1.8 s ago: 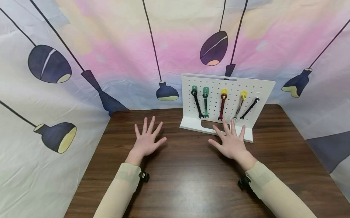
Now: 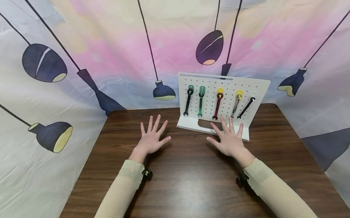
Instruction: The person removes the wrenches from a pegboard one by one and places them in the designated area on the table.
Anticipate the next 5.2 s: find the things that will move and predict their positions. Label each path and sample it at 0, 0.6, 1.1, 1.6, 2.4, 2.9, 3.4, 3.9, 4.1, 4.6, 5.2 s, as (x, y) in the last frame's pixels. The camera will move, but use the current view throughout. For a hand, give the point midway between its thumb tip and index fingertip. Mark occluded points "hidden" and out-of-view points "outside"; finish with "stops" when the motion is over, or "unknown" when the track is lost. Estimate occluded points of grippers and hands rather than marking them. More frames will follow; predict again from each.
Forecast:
left hand: (164, 129) (164, 128) (168, 127) (177, 122) (183, 112) (184, 110) (184, 107) (185, 105) (185, 105) (187, 106) (188, 109)
right hand: (205, 131) (207, 131) (222, 128) (248, 115) (256, 102) (254, 103) (253, 105) stops

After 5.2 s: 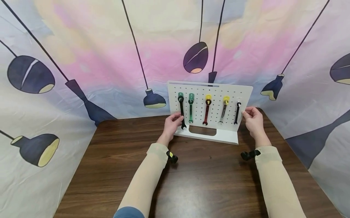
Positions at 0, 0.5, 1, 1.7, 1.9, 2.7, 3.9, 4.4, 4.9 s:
large black wrench: (182, 112) (181, 113) (180, 113) (180, 113) (180, 113) (178, 115) (177, 116) (175, 117) (159, 137)
left hand: (178, 115) (177, 116) (176, 117) (176, 117) (176, 117) (174, 119) (174, 121) (171, 123) (156, 139)

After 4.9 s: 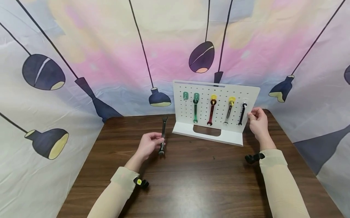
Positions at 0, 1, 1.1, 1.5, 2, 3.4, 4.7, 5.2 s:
large black wrench: (163, 136) (149, 155) (149, 156) (149, 157) (150, 158) (153, 158) stops
left hand: (160, 138) (145, 158) (145, 159) (145, 159) (146, 159) (148, 160) (161, 138) (175, 135)

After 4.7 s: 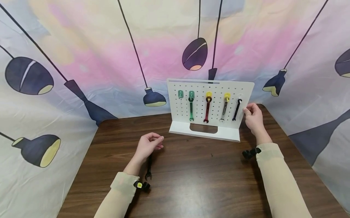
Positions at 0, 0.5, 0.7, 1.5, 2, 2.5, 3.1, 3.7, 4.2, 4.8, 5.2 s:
left hand: (158, 139) (171, 134) (175, 132) (189, 127) (187, 126) (187, 116) (188, 110) (187, 110) (188, 110) (188, 114) (189, 115)

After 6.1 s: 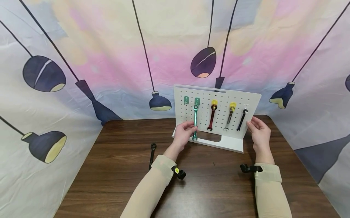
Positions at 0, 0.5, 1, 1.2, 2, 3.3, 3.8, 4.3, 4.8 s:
green wrench: (195, 122) (195, 123) (195, 121) (193, 123) (185, 133) (167, 155) (162, 161) (159, 162) (159, 163)
left hand: (192, 125) (192, 125) (191, 124) (191, 125) (183, 136) (163, 157) (158, 163) (155, 164) (156, 165)

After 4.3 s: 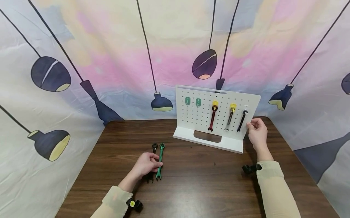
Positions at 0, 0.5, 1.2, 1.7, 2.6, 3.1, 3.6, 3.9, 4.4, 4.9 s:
left hand: (157, 163) (157, 164) (157, 164) (157, 165) (156, 164) (158, 157) (164, 151) (170, 148) (180, 143) (196, 136)

